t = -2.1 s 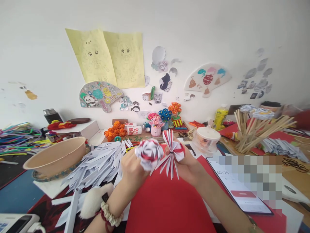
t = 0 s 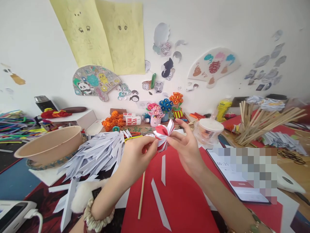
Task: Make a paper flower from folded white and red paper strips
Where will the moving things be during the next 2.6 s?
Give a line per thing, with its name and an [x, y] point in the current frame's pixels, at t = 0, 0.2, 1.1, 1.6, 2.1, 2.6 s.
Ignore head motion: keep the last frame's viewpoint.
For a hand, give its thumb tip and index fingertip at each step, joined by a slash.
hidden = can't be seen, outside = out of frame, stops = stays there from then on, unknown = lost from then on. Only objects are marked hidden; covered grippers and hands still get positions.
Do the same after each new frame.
left hand: [156, 142]/[158, 151] [155, 144]/[159, 144] [157, 141]/[160, 139] [157, 143]/[162, 142] [158, 140]/[158, 142] [157, 139]/[157, 142]

